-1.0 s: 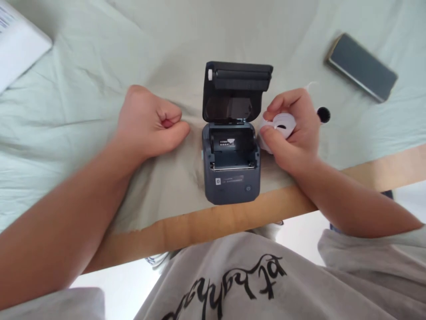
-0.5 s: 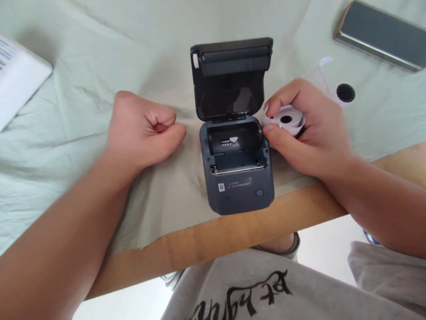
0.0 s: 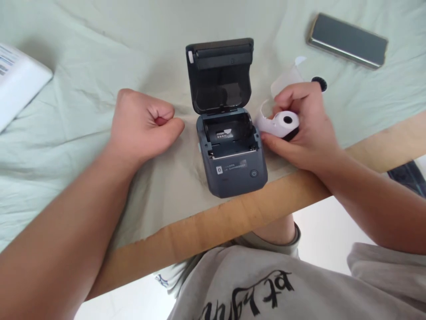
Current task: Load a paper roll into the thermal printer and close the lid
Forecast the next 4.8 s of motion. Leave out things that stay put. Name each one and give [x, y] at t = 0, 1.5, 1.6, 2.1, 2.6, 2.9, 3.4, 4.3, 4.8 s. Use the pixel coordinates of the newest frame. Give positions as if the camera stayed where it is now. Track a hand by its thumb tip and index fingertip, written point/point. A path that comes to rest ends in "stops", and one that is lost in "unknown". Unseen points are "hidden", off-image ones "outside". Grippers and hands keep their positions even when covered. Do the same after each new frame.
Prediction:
black thermal printer: [230, 144] [227, 142] [230, 149] [231, 143] [230, 146] [231, 149] [225, 119] [225, 119] [229, 135]
white paper roll with narrow core: [281, 124] [283, 116] [278, 125] [261, 107] [231, 128] [238, 127] [244, 144] [238, 123] [239, 149]
left hand: [166, 125]/[139, 131] [204, 133]/[187, 90] [206, 141]/[190, 81] [203, 140]/[199, 86] [202, 131]/[207, 92] [199, 140]/[204, 86] [228, 160]/[226, 144] [190, 131]/[187, 85] unknown
right hand: [258, 138]/[264, 107] [273, 126]/[275, 98] [270, 136]/[278, 107] [250, 121]/[268, 107] [225, 129]/[228, 130] [232, 119]/[234, 121] [235, 142]/[245, 148] [232, 126]/[236, 135] unknown

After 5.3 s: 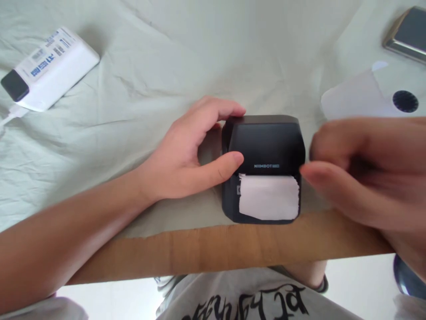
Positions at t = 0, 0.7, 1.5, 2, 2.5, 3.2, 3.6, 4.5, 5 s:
black thermal printer: [262, 164] [261, 165] [259, 163] [255, 167] [259, 166] [269, 162] [270, 153] [271, 149] [273, 150]
left hand: [234, 156]/[249, 119] [209, 149]/[245, 115] [212, 143]/[232, 137] [210, 145]/[228, 135] [216, 173]/[234, 124] [263, 233]/[252, 131] [262, 212]/[246, 123] [226, 162]/[232, 123] [229, 171]/[243, 136]
right hand: [267, 160]/[322, 168] [296, 151]/[287, 128] [264, 146]/[256, 126] [265, 151]/[255, 125] [272, 143]/[264, 122] [277, 132]/[261, 119] [282, 121]/[269, 111] [283, 163]/[283, 107] [306, 151]/[321, 140]

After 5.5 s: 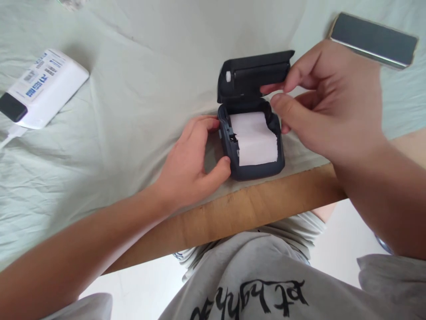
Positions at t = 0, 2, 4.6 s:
left hand: [223, 160]/[226, 130] [219, 143]/[226, 131] [223, 147]/[224, 131]
right hand: [252, 98]/[289, 90] [297, 119]/[315, 66] unknown

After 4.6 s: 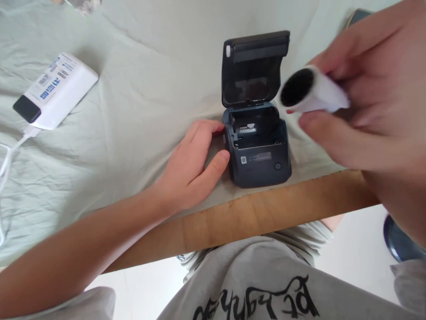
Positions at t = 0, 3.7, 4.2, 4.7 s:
dark smartphone: [357, 17] [378, 35] [380, 34] [383, 31]
left hand: [227, 153]/[229, 135] [237, 183]/[253, 137] [237, 182]/[253, 138] [239, 185]/[249, 131]

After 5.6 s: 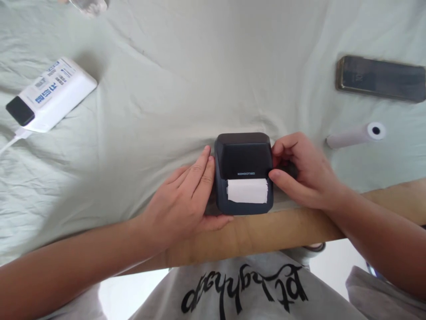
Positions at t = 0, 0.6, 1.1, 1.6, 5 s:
white paper roll with narrow core: [357, 135] [357, 135] [357, 135] hidden [244, 155]
left hand: [234, 216]/[221, 151] [235, 217]/[224, 156] [235, 210]/[231, 160] [235, 206]/[221, 160] [232, 209]/[226, 153]
right hand: [261, 173]/[272, 161] [261, 175]/[274, 162] [258, 183]/[278, 165] [280, 161]/[293, 171] [256, 150]/[263, 171]

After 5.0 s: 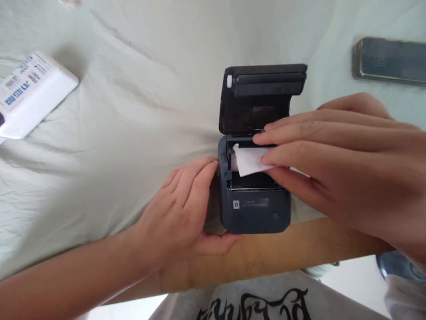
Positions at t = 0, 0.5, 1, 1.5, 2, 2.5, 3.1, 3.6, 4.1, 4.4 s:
white paper roll with narrow core: [253, 160] [256, 184] [261, 210] stops
left hand: [238, 223]/[229, 156] [226, 221]/[248, 204] [227, 220]/[247, 203] [233, 220]/[245, 181] [231, 219]/[244, 183] [232, 215]/[243, 183] [218, 194]/[176, 208] [186, 157]/[138, 174] [123, 186]/[116, 161] unknown
right hand: [267, 153]/[275, 178] [286, 182]/[278, 152] [317, 229]/[300, 179] [285, 201]/[260, 182] [283, 213]/[262, 186] [280, 197]/[301, 196] [263, 189]/[263, 172] [274, 202]/[261, 179] [328, 211]/[410, 202] unknown

